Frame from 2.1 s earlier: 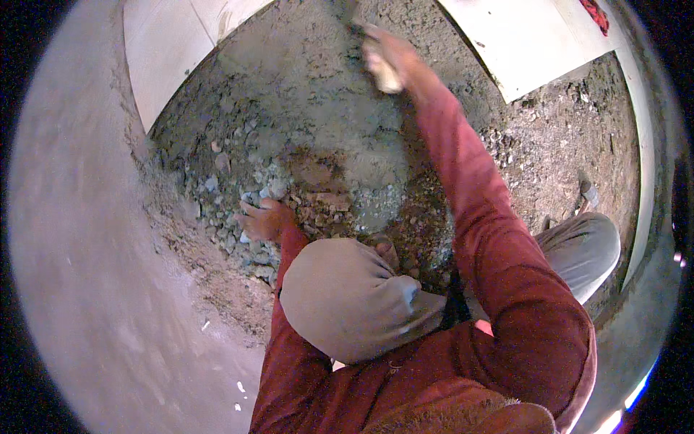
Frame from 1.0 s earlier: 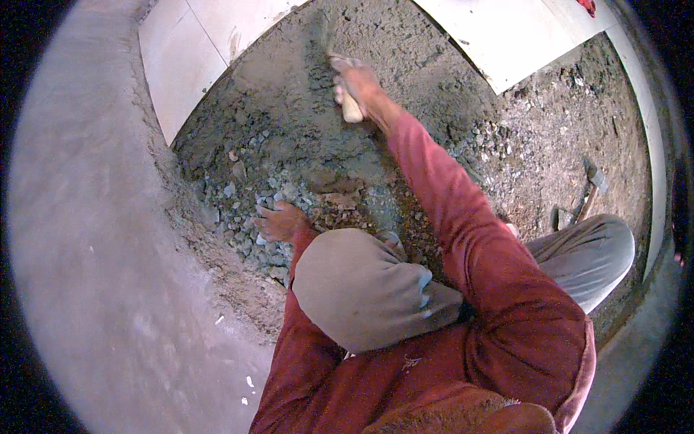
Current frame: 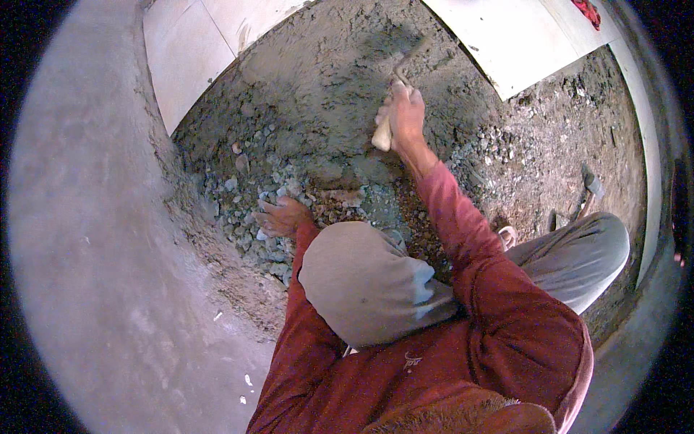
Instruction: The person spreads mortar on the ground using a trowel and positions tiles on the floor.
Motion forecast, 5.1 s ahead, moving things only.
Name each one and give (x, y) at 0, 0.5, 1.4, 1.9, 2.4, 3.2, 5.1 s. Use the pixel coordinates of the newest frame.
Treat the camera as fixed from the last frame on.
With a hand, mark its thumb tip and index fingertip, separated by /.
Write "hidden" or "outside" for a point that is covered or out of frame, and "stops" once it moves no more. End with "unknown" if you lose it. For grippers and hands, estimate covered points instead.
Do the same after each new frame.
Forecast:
metal trowel with a pale wooden handle: (398, 79) (425, 88) (457, 172) (439, 117) (298, 173) (352, 113) (461, 103)
left hand: (276, 200)/(257, 202) (277, 199)/(258, 202) (273, 211)/(255, 215) (282, 203)/(273, 210) (281, 192)/(262, 197) (277, 197)/(258, 202) (275, 198)/(257, 203)
right hand: (396, 83)/(395, 88) (423, 93)/(420, 97) (463, 167)/(459, 165) (445, 148)/(446, 135) (312, 185)/(324, 173) (368, 130)/(374, 114) (448, 94)/(450, 99)

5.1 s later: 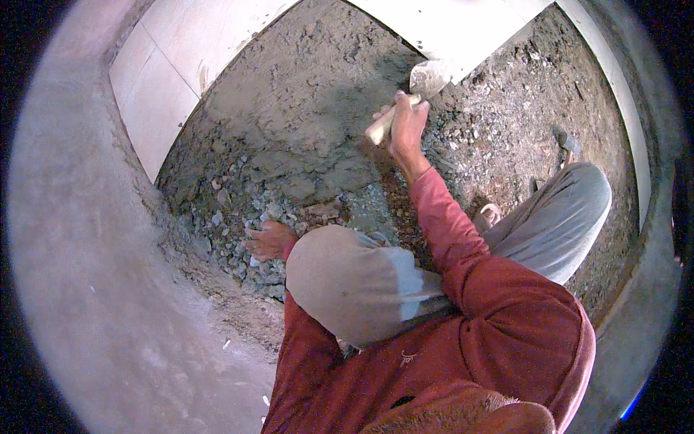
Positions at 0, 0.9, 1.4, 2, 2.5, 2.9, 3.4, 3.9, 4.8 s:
metal trowel with a pale wooden handle: (413, 97) (311, 18) (412, 116) (326, 29) (359, 6) (358, 11) (333, 18) (339, 4) (238, 83)
right hand: (398, 92)/(402, 95) (310, 13)/(311, 18) (418, 99)/(411, 100) (327, 41)/(322, 36) (377, 10)/(378, 1) (352, 11)/(359, 18) (351, 22)/(349, 16) (349, 7)/(355, 8) (250, 89)/(250, 87)

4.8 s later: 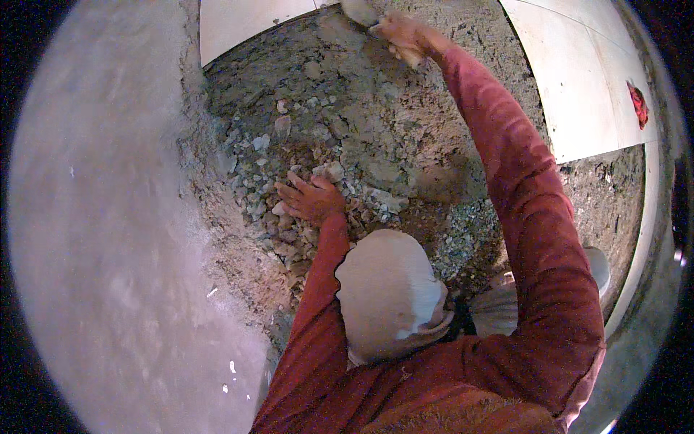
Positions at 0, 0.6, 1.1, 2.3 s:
metal trowel with a pale wooden handle: (370, 21) (428, 112) (499, 205) (547, 129)
left hand: (312, 178)/(287, 173) (311, 173)/(287, 171) (294, 180)/(274, 181) (518, 242)/(496, 209)
right hand: (382, 36)/(377, 33) (465, 106)/(460, 99) (530, 220)/(526, 205) (546, 120)/(543, 110)

